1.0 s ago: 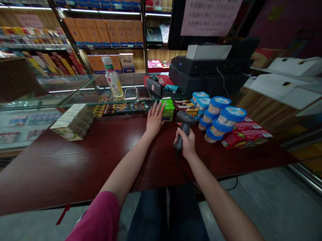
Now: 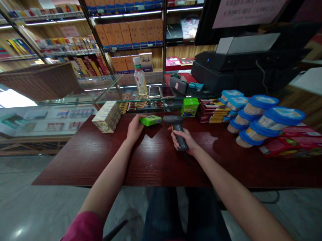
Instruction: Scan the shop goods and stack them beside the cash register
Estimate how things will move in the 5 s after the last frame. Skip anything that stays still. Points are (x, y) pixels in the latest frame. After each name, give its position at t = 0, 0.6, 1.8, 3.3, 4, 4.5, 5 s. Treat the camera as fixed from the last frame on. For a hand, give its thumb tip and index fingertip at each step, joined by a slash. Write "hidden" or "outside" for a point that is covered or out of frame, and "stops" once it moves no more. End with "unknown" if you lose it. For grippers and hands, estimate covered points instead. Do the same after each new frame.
black handheld barcode scanner: (177, 129) (178, 130) (180, 131) (216, 124) (215, 125) (175, 130) (176, 132)
small green box: (150, 120) (150, 119) (133, 125) (102, 128) stops
small green box: (190, 108) (190, 108) (190, 108) (190, 108) (177, 112) (148, 122) (148, 122)
left hand: (144, 124)/(145, 117) (144, 124)/(145, 117) (139, 131)/(123, 120) (187, 121)/(190, 104) (174, 117)/(173, 110) (141, 127)/(141, 121) (141, 126)/(141, 121)
right hand: (175, 131)/(171, 128) (173, 132)/(171, 131) (175, 134)/(172, 132) (212, 126)/(208, 122) (212, 128)/(206, 124) (173, 134)/(170, 131) (170, 136)/(169, 134)

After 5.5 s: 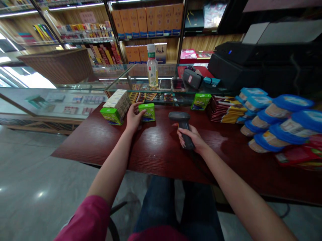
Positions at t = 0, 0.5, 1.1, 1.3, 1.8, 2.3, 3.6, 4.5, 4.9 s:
black handheld barcode scanner: (183, 126) (183, 126) (182, 129) (184, 128) (195, 126) (212, 124) (187, 130) stops
small green box: (147, 112) (150, 110) (112, 126) (111, 121) (113, 122) (107, 119) stops
small green box: (201, 102) (201, 102) (201, 102) (201, 102) (201, 102) (201, 102) (149, 118) (154, 117) (155, 116)
left hand: (146, 110)/(142, 102) (158, 115)/(140, 102) (121, 130)/(100, 124) (117, 127)/(95, 120) (123, 125)/(103, 114) (191, 118)/(192, 103) (150, 122)/(144, 115) (153, 123)/(149, 115) (152, 120)/(148, 105)
right hand: (178, 129)/(175, 125) (178, 128)/(175, 125) (178, 132)/(177, 130) (178, 132)/(178, 130) (190, 129)/(188, 127) (207, 129)/(204, 123) (184, 133)/(180, 129) stops

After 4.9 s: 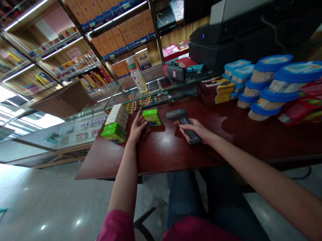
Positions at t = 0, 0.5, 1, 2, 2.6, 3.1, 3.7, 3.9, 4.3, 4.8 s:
black handheld barcode scanner: (183, 123) (183, 122) (156, 134) (197, 117) (237, 112) (211, 117) (174, 124) (174, 124) (176, 123) (177, 123)
small green box: (152, 118) (147, 121) (117, 147) (111, 142) stops
maroon and yellow snack packet: (214, 82) (214, 82) (214, 82) (214, 82) (219, 82) (166, 109) (160, 112) (161, 112) (160, 111) (146, 117)
left hand: (150, 123)/(143, 111) (157, 124)/(137, 113) (128, 147)/(106, 143) (149, 132)/(133, 121) (211, 94)/(219, 85) (163, 111)/(164, 109) (154, 112)/(155, 111) (154, 112)/(155, 111) (152, 113)/(154, 110) (138, 123)/(143, 117)
right hand: (179, 126)/(177, 124) (178, 126)/(178, 124) (153, 139)/(153, 136) (194, 127)/(190, 116) (231, 121)/(223, 108) (214, 121)/(204, 120) (176, 130)/(175, 125) (177, 131)/(175, 126) (178, 130)/(175, 125) (178, 126)/(176, 124)

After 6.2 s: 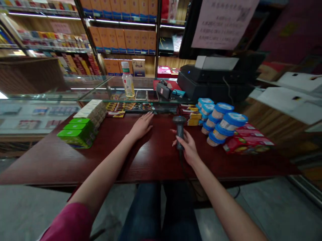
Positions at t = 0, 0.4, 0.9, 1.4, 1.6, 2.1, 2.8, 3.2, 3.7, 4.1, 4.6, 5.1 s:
black handheld barcode scanner: (180, 129) (200, 135) (164, 127) (153, 128) (153, 128) (154, 127) (154, 126) (156, 125) (198, 132) (202, 135) (147, 122) (144, 121)
maroon and yellow snack packet: (190, 108) (189, 108) (142, 117) (142, 118) (142, 117) (118, 115) (117, 114) stops
maroon and yellow snack packet: hidden hidden (188, 108) (188, 108) (188, 108) (188, 108) (188, 108) (188, 108) (188, 108) (184, 115) (131, 115) (132, 117)
left hand: (151, 125)/(153, 114) (184, 118)/(190, 112) (137, 119)/(137, 117) (136, 120)/(137, 117) (135, 119)/(136, 117) (111, 121)/(117, 116) (124, 120)/(119, 114) (123, 118)/(117, 113) (170, 121)/(173, 108) (173, 122)/(178, 117) (124, 118)/(125, 115) (126, 119)/(128, 115)
right hand: (177, 136)/(179, 129) (193, 145)/(195, 134) (169, 138)/(162, 131) (156, 135)/(150, 130) (157, 135)/(151, 130) (157, 134)/(151, 131) (157, 133)/(151, 130) (159, 131)/(153, 127) (190, 142)/(190, 130) (195, 145)/(195, 134) (149, 129)/(144, 128) (145, 127)/(141, 123)

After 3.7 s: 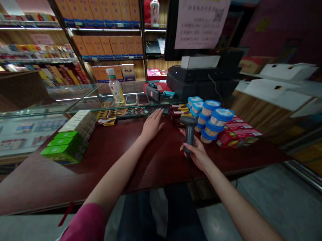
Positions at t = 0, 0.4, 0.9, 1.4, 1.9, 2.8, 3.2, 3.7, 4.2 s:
black handheld barcode scanner: (189, 132) (193, 135) (137, 128) (135, 127) (136, 127) (135, 128) (144, 124) (190, 130) (179, 135)
maroon and yellow snack packet: (179, 108) (176, 116) (123, 122) (125, 124) (111, 117) (105, 122) (106, 120) stops
maroon and yellow snack packet: hidden hidden (179, 109) (179, 109) (179, 109) (179, 109) (179, 109) (179, 109) (151, 118)
left hand: (162, 123)/(163, 111) (165, 124)/(169, 118) (115, 126)/(116, 123) (117, 126)/(119, 122) (102, 124)/(105, 118) (114, 129)/(109, 122) (115, 128)/(109, 120) (170, 120)/(174, 109) (146, 124)/(147, 121)
right hand: (182, 144)/(182, 131) (187, 146)/(186, 134) (140, 135)/(136, 135) (136, 133)/(132, 130) (137, 132)/(134, 130) (136, 132)/(132, 135) (142, 130)/(141, 130) (182, 136)/(186, 131) (178, 145)/(178, 137)

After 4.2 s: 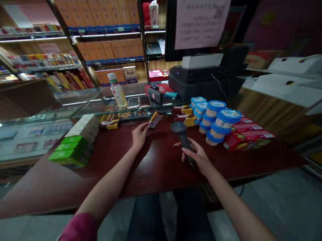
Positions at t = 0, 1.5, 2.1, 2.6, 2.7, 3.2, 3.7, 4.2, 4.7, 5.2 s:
black handheld barcode scanner: (183, 138) (143, 132) (143, 131) (142, 132) (143, 131) (184, 128) (195, 132) (161, 131) (147, 133) (147, 133)
maroon and yellow snack packet: (154, 120) (125, 119) (111, 123) stops
maroon and yellow snack packet: (182, 110) (182, 110) (182, 110) (182, 110) (182, 110) (182, 110) (181, 116) (143, 127) stops
left hand: (149, 126)/(150, 123) (118, 125)/(119, 122) (105, 132)/(107, 124) (113, 131)/(111, 123) (113, 131)/(110, 122) (147, 128)/(150, 118) (176, 123)/(180, 119) (136, 128)/(137, 126) (132, 127)/(134, 126) (132, 128)/(134, 126)
right hand: (182, 148)/(182, 140) (144, 139)/(141, 138) (144, 137)/(142, 139) (143, 137)/(141, 139) (144, 136)/(141, 137) (175, 139)/(179, 131) (189, 142)/(193, 131) (161, 142)/(160, 138) (148, 142)/(149, 142) (148, 142)/(148, 139)

